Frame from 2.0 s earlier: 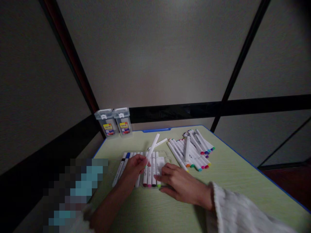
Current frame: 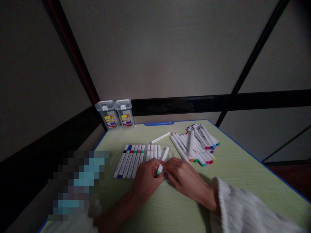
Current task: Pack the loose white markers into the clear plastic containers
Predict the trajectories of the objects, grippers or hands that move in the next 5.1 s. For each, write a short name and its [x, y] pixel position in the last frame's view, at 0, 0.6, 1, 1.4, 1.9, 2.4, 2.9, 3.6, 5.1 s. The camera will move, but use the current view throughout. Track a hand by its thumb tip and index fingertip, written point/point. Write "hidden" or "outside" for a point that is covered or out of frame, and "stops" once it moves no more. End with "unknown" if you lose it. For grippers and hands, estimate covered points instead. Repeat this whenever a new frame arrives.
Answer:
left hand: [160, 173]/[160, 173] [157, 171]/[162, 171] [160, 172]/[167, 168] [164, 172]/[168, 176] [163, 174]/[169, 169] [164, 174]/[169, 168] [164, 175]/[170, 167] [164, 177]/[169, 168] [166, 177]/[168, 160]
right hand: [167, 171]/[163, 173] [168, 169]/[162, 171] [170, 167]/[162, 166] [170, 170]/[161, 163] [171, 168]/[166, 169] [171, 169]/[165, 168] [173, 167]/[164, 166] [172, 168]/[164, 168] [171, 168]/[164, 164]

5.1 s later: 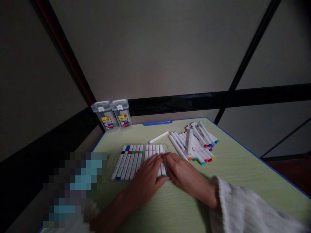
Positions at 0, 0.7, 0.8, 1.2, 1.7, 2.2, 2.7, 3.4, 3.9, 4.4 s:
left hand: [165, 177]/[167, 160] [166, 181]/[167, 159] [166, 181]/[167, 159] [166, 183]/[167, 160] [166, 183]/[167, 160] [162, 167]/[163, 158] [158, 152]/[155, 147] [160, 150]/[155, 143] [157, 148]/[153, 142] [152, 148]/[152, 141]

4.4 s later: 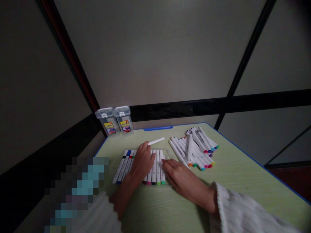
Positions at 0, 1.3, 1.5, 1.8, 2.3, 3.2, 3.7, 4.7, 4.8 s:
white marker with gray end: [155, 142] [159, 159] [159, 160] [159, 161] [158, 162] [159, 164] [161, 164] [164, 166] [164, 166]
left hand: [153, 153]/[153, 146] [153, 172]/[156, 168] [154, 172]/[157, 167] [155, 173]/[157, 169] [157, 176]/[158, 174] [161, 175]/[159, 180] [162, 175]/[160, 181] [167, 181]/[162, 183] [168, 183]/[164, 182]
right hand: [169, 173]/[161, 169] [168, 173]/[161, 171] [168, 174]/[160, 170] [168, 173]/[159, 161] [167, 173]/[158, 163] [167, 174]/[158, 161] [169, 175]/[159, 160] [176, 176]/[161, 164] [177, 175]/[160, 163]

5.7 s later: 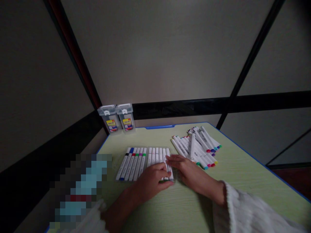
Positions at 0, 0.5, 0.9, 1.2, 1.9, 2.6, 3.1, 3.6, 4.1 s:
white marker with mint green end: [165, 163] [165, 163] [165, 163] [165, 163] [165, 163] [165, 163] [165, 163] [163, 158] [166, 156]
white marker with gray end: [170, 164] [170, 165] [170, 165] [170, 166] [169, 164] [168, 160] [169, 160] [168, 157] [170, 155]
clear plastic tray of markers: [147, 164] [147, 164] [147, 164] [147, 164] [147, 163] [147, 161] [147, 161] [148, 161] [153, 163]
white marker with blue cap: [127, 164] [127, 164] [127, 164] [127, 164] [127, 164] [127, 164] [128, 163] [128, 163] [132, 170]
white marker with purple band: [138, 164] [138, 164] [138, 164] [138, 164] [138, 164] [138, 164] [138, 164] [140, 161] [145, 165]
left hand: [172, 185]/[172, 181] [171, 187]/[174, 178] [172, 187]/[174, 179] [172, 188]/[173, 181] [173, 182]/[173, 180] [168, 172]/[164, 177] [133, 151]/[134, 151] [127, 150]/[128, 155] [127, 150]/[129, 155]
right hand: [184, 173]/[164, 164] [181, 171]/[164, 164] [181, 170]/[166, 167] [181, 170]/[167, 168] [180, 170]/[166, 166] [178, 170]/[166, 164] [171, 171]/[165, 165] [174, 171]/[169, 173] [171, 172]/[172, 171]

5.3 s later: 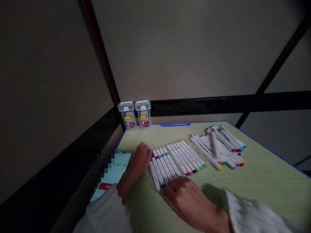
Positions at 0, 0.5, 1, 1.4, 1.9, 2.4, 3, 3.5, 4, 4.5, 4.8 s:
white marker with blue cap: [157, 170] [158, 171] [157, 170] [158, 167] [165, 171] [171, 168] [173, 164] [174, 164] [173, 164] stops
white marker with purple band: [168, 165] [168, 166] [168, 166] [168, 166] [168, 166] [168, 166] [168, 166] [168, 164] [166, 163] [156, 163] [156, 165]
left hand: [149, 150]/[152, 155] [150, 151]/[152, 154] [152, 149]/[151, 150] [152, 146]/[151, 147] [158, 149]/[155, 152] [156, 152]/[161, 150] [158, 154]/[161, 150] [160, 151]/[164, 147] [161, 148]/[159, 146] [150, 146]/[148, 144] [152, 148]/[150, 146]
right hand: [164, 193]/[169, 199] [166, 193]/[170, 200] [166, 193]/[170, 200] [166, 192]/[168, 199] [170, 186]/[172, 193] [177, 184]/[177, 190] [178, 176]/[178, 184] stops

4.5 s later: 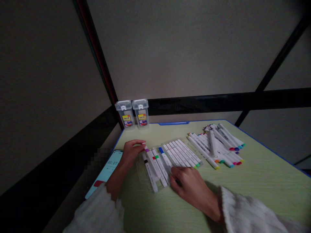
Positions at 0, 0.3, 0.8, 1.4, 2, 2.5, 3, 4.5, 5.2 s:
white marker with purple band: [152, 161] [152, 163] [154, 169] stops
left hand: [147, 144]/[145, 143] [149, 147]/[147, 144] [150, 151]/[150, 150] [150, 155]/[151, 152] [155, 165]/[155, 155] [154, 164]/[155, 155] [149, 153]/[147, 154] [146, 151]/[144, 156] [147, 152]/[147, 157]

